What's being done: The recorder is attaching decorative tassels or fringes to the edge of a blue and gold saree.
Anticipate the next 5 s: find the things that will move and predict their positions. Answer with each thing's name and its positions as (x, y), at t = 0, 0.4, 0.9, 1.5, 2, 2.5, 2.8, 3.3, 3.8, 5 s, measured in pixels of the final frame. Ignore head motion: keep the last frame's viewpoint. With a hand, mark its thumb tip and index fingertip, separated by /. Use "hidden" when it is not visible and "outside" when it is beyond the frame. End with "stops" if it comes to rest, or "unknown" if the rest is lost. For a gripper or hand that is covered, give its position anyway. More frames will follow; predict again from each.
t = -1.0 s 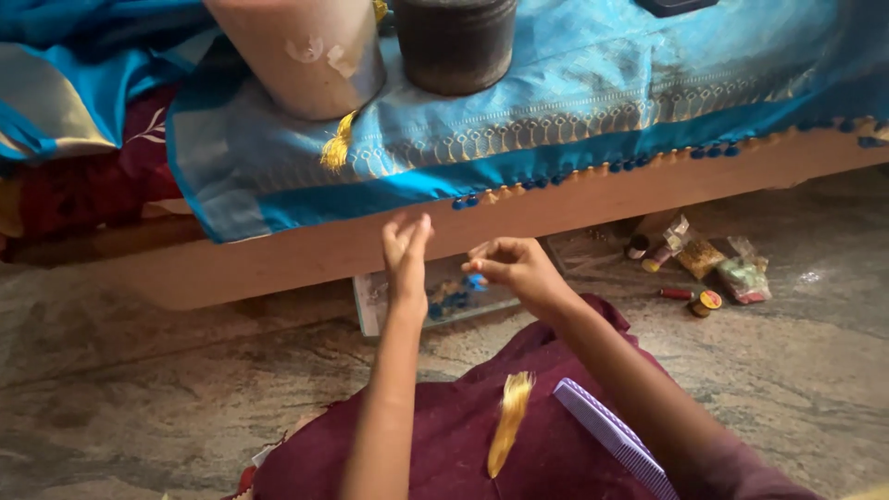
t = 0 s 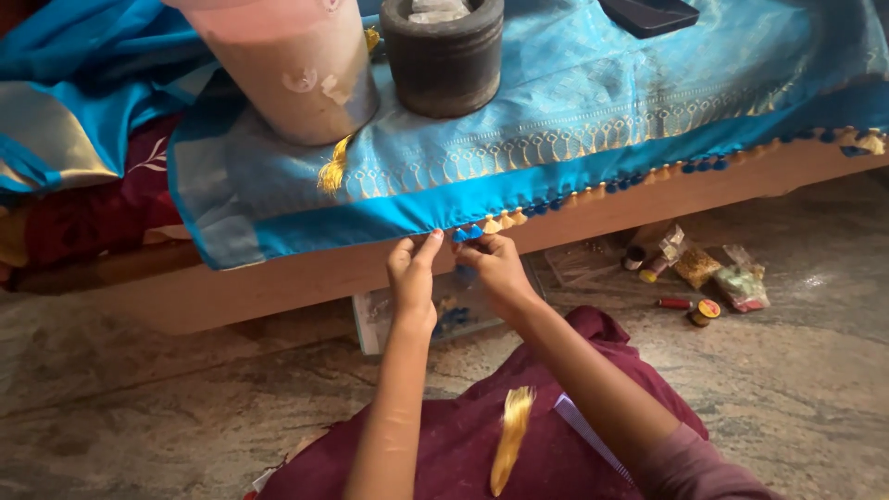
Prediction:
blue thread tassel: (465, 274) (458, 270) (465, 266) (459, 258) (466, 258) (473, 257) (469, 244) (461, 262) (460, 256) (460, 244)
left hand: (435, 232)/(439, 235) (435, 232)/(438, 236) (439, 232)/(442, 233) (445, 230)/(447, 232) (429, 219)/(439, 230) (465, 234)/(462, 220) (455, 230)/(463, 223) (453, 235)/(467, 234) (452, 234)/(469, 229) (446, 243)/(427, 231)
right hand: (457, 247)/(452, 243) (455, 249)/(448, 243) (457, 244)/(449, 241) (461, 233)/(473, 211) (441, 253)/(438, 248) (475, 218)/(473, 218) (463, 207)/(463, 200) (471, 194)/(470, 191) (475, 187)/(472, 184) (505, 291)/(505, 289)

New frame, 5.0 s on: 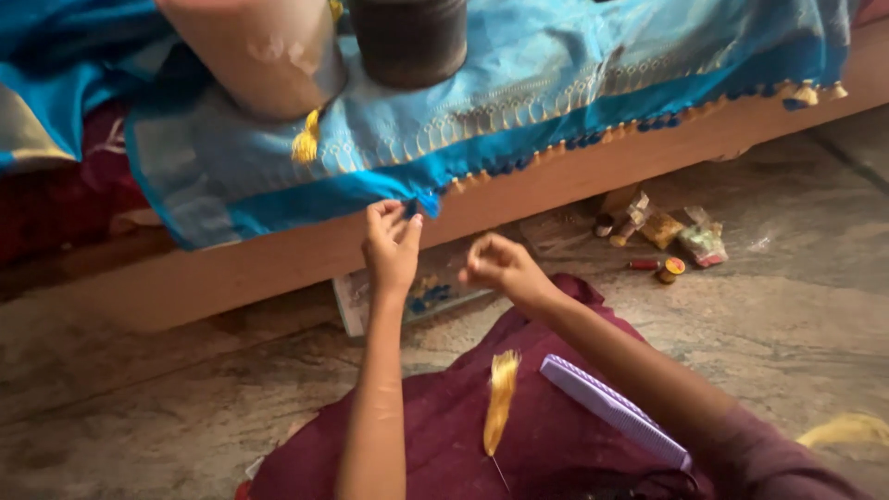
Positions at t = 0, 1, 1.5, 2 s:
blue thread tassel: (428, 206) (418, 182) (412, 169) (412, 169)
blue thread tassel: hidden (456, 459) (455, 321) (449, 293)
left hand: (417, 217)/(396, 207) (382, 287)/(385, 284) (429, 279)/(445, 279) (440, 285)/(446, 282)
right hand: (478, 259)/(477, 257) (505, 433)/(513, 430) (455, 278)/(453, 277) (452, 251)/(451, 250)

